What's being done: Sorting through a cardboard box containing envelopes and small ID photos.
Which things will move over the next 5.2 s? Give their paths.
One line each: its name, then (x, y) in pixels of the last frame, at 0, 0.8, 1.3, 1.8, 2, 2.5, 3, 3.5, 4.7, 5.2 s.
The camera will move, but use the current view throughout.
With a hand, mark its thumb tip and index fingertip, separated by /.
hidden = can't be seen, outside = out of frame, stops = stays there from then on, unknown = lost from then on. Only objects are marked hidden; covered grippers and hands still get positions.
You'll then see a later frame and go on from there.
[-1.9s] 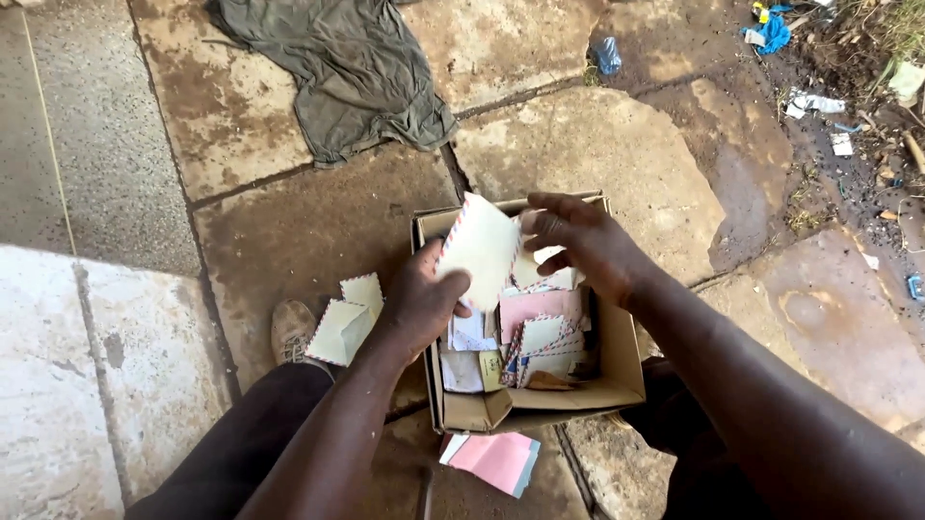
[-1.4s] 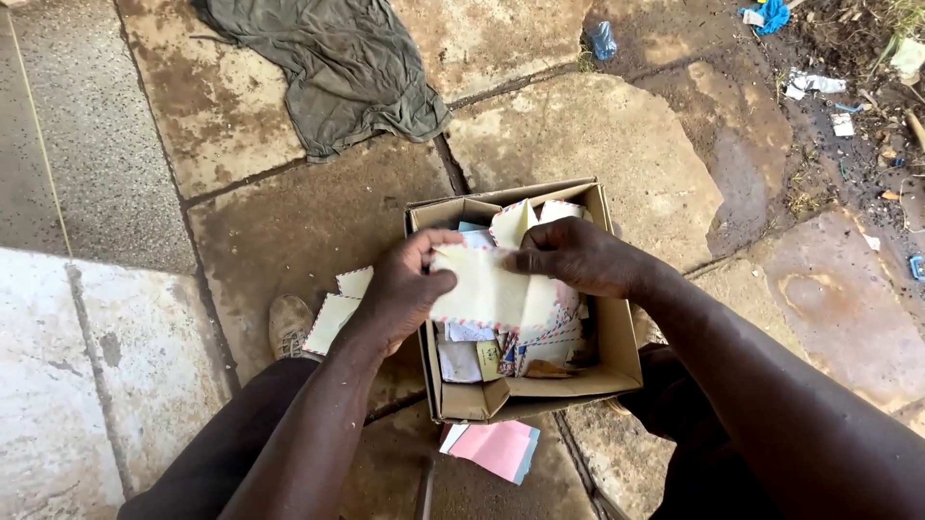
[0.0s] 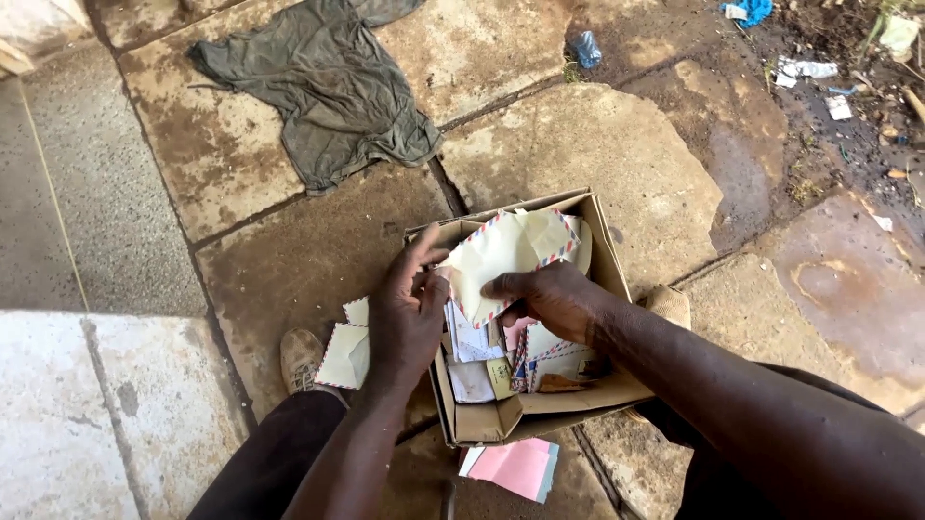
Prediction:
cream airmail envelope: (500, 260) (492, 243) (511, 289) (508, 287) (522, 267) (477, 282) (506, 258) (496, 260) (480, 275) (483, 272)
left hand: (437, 271)/(442, 237) (482, 286)/(470, 260) (467, 283)/(456, 250) (469, 282)/(465, 258) (513, 320)/(497, 293) (440, 279)/(439, 253) (464, 283)/(477, 266) (445, 274)/(454, 270) (450, 303)/(459, 290) (462, 270)/(460, 255)
right hand: (480, 292)/(485, 299) (497, 272)/(492, 285) (503, 265)/(507, 291) (503, 244)/(504, 275) (511, 221)/(507, 250) (490, 304)/(480, 275) (500, 253)/(506, 268) (480, 304)/(489, 299) (498, 280)/(494, 274) (507, 264)/(500, 263)

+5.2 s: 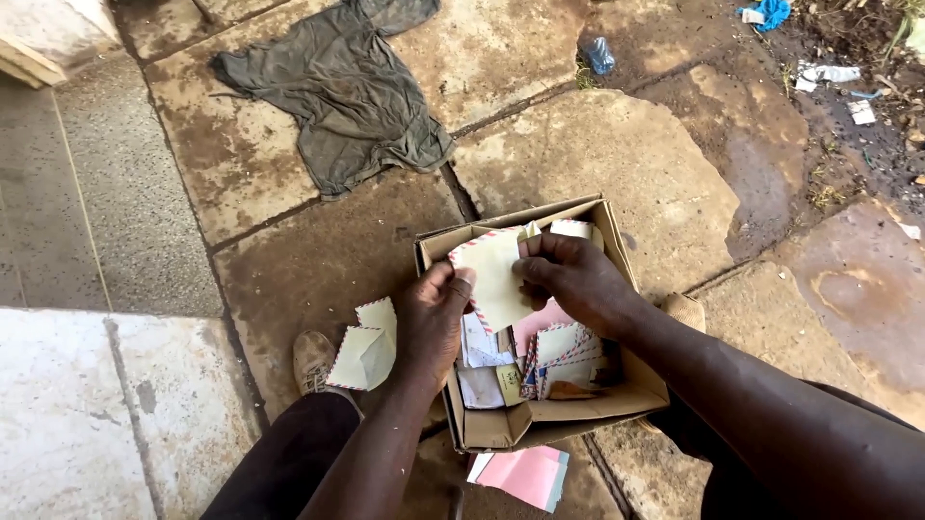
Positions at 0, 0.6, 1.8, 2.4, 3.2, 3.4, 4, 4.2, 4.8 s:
cream airmail envelope: (493, 276) (471, 277) (503, 300) (514, 311) (501, 310) (501, 308) (508, 319) (516, 320) (507, 315)
stack of small ID photos: hidden (507, 252) (485, 256) (494, 263) (497, 256) (498, 253) (494, 271) (503, 275) (508, 265)
left hand: (472, 273)/(471, 258) (441, 269)/(443, 264) (464, 270)/(465, 260) (465, 273)/(477, 274) (468, 269)/(470, 267) (467, 270)/(469, 268) (478, 279)/(477, 280) stops
right hand: (518, 268)/(511, 267) (522, 262)/(521, 262) (497, 267)/(498, 249) (507, 256)/(503, 252) (528, 252)/(514, 212) (539, 243)/(524, 210) (509, 277)/(501, 252) (516, 276)/(506, 260) (529, 258)/(524, 254)

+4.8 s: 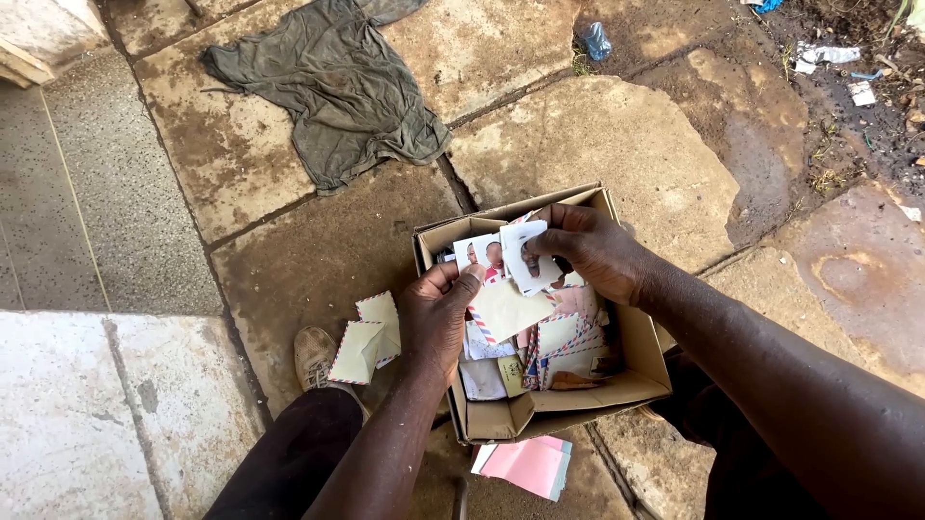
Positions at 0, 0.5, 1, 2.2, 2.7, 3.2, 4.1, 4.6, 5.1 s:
cream airmail envelope: (509, 308) (507, 302) (516, 309) (499, 324) (508, 322) stops
left hand: (480, 270)/(481, 271) (471, 272)/(477, 264) (481, 274)/(483, 266) (501, 271)/(492, 274) (491, 286)/(490, 294) (489, 277)/(495, 292) (478, 279)/(483, 290) (498, 272)/(500, 277) (495, 271)/(496, 278)
right hand: (530, 250)/(525, 245) (540, 235)/(538, 218) (518, 254)/(514, 239) (513, 282)/(508, 222) (510, 270)/(502, 242) (524, 260)/(510, 230) (533, 247)/(528, 221) (538, 246)/(525, 221) (539, 250)/(512, 229)

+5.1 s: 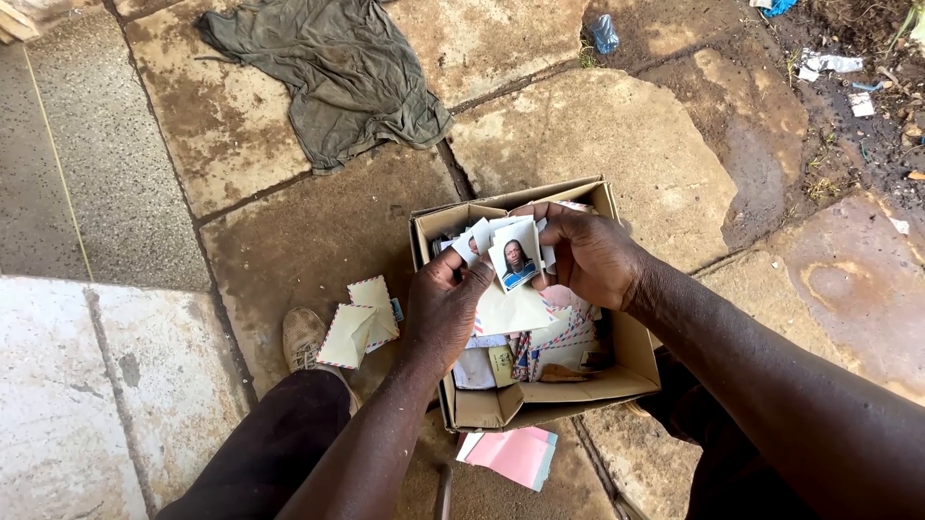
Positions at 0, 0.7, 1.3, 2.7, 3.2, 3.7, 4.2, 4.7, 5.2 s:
cream airmail envelope: (510, 308) (492, 295) (500, 298) (499, 301) (498, 300) (492, 301) stops
stack of small ID photos: (506, 248) (490, 241) (497, 237) (491, 240) (491, 238) (495, 235) (491, 235) stops
left hand: (494, 258)/(494, 266) (464, 247)/(461, 246) (470, 244)/(476, 249) (481, 254)/(476, 251) (472, 253)/(474, 259) (469, 254)/(472, 256) (474, 251)/(475, 253) (472, 255)/(473, 259) (469, 253)/(471, 264)
right hand: (540, 239)/(513, 216) (522, 247)/(522, 227) (514, 248)/(516, 227) (514, 248)/(522, 227) (515, 239)/(520, 222) (525, 223)/(528, 207) (520, 228)/(526, 213) (516, 234)/(521, 217) (516, 239)/(516, 219)

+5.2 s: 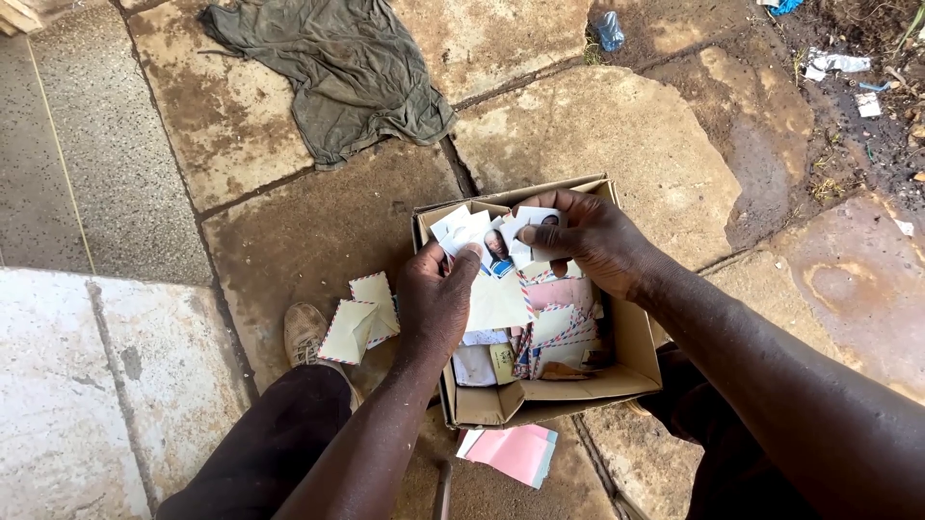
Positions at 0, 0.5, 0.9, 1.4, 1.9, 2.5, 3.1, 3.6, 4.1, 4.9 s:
cream airmail envelope: (497, 302) (495, 301) (495, 302) (500, 306) (494, 301) (495, 306) (492, 313) (463, 303) (300, 264) (394, 297)
stack of small ID photos: (491, 235) (479, 235) (472, 238) (477, 234) (470, 229) (479, 230) (478, 238) (448, 241) (232, 211) (383, 239)
ID photo of man in dark shirt: hidden (518, 232) (518, 232) (504, 258) (497, 252) (504, 258) (507, 265) (502, 272) (428, 302) (353, 291)
left hand: (474, 250)/(475, 260) (482, 251)/(479, 256) (479, 252)/(477, 255) (489, 255)/(485, 259) (489, 248)/(485, 253) (494, 250)/(489, 258) (492, 259)/(493, 267) (456, 247)/(457, 258) (232, 224)/(255, 226) (382, 244)/(386, 263)
right hand: (521, 236)/(521, 216) (520, 229)/(521, 218) (522, 230)/(520, 206) (523, 230)/(513, 212) (543, 218)/(535, 206) (530, 225)/(523, 216) (519, 233)/(512, 223) (481, 257)/(485, 239) (421, 296)/(419, 287) (451, 238)/(467, 210)

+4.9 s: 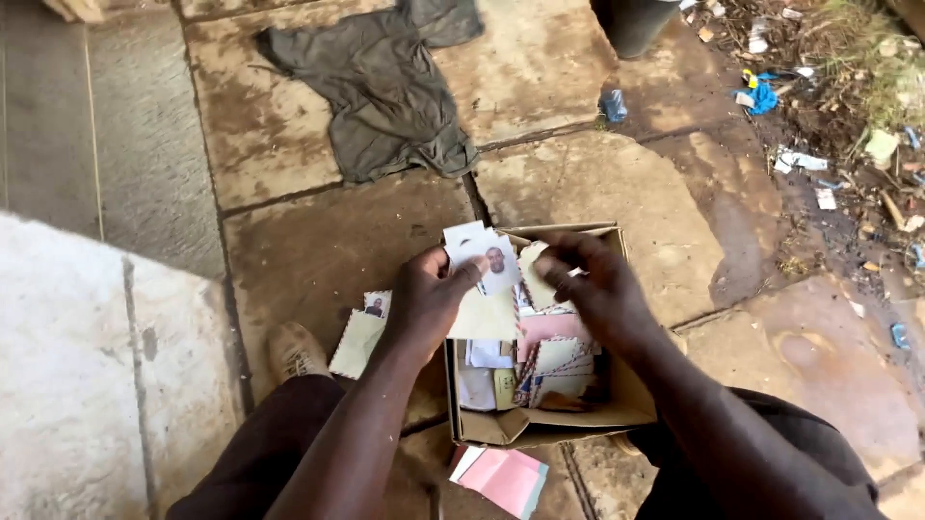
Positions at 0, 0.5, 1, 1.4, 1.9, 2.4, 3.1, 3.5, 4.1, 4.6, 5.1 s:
cream airmail envelope: (484, 312) (539, 327) (539, 330) (534, 329) (531, 317) (530, 324) (527, 323) (530, 322) (516, 311) (517, 315) (530, 324)
stack of small ID photos: (481, 257) (559, 268) (558, 273) (557, 273) (565, 257) (554, 266) (548, 275) (551, 272) (540, 266) (539, 271) (544, 275)
left hand: (482, 261)/(478, 280) (526, 279)/(530, 273) (542, 281)/(543, 275) (540, 283)/(534, 280) (531, 274)/(522, 276) (528, 277)/(523, 277) (521, 277)/(521, 281) (527, 274)/(524, 276) (500, 257)/(501, 257) (496, 265)/(499, 263) (517, 275)/(521, 270)
right hand: (536, 265)/(548, 241) (557, 279)/(574, 293) (561, 285)/(556, 286) (554, 276)/(546, 262) (573, 254)/(574, 250) (570, 270)/(560, 244) (562, 283)/(544, 252) (567, 278)/(552, 249) (567, 279)/(558, 261) stops

